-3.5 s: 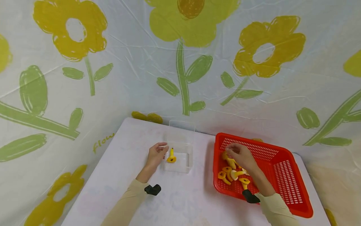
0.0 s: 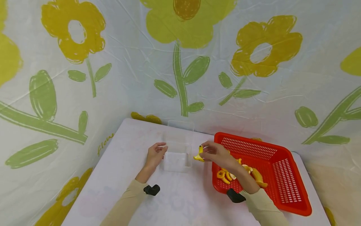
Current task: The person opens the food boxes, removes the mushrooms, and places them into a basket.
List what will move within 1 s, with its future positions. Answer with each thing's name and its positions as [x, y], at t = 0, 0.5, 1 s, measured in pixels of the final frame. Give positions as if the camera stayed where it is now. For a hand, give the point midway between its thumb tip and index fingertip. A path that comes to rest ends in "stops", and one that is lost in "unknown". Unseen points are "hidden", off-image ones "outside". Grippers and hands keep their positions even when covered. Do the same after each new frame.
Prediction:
small yellow mushroom: [199, 155] [222, 159] hidden
right hand: [207, 152] [229, 157] unknown

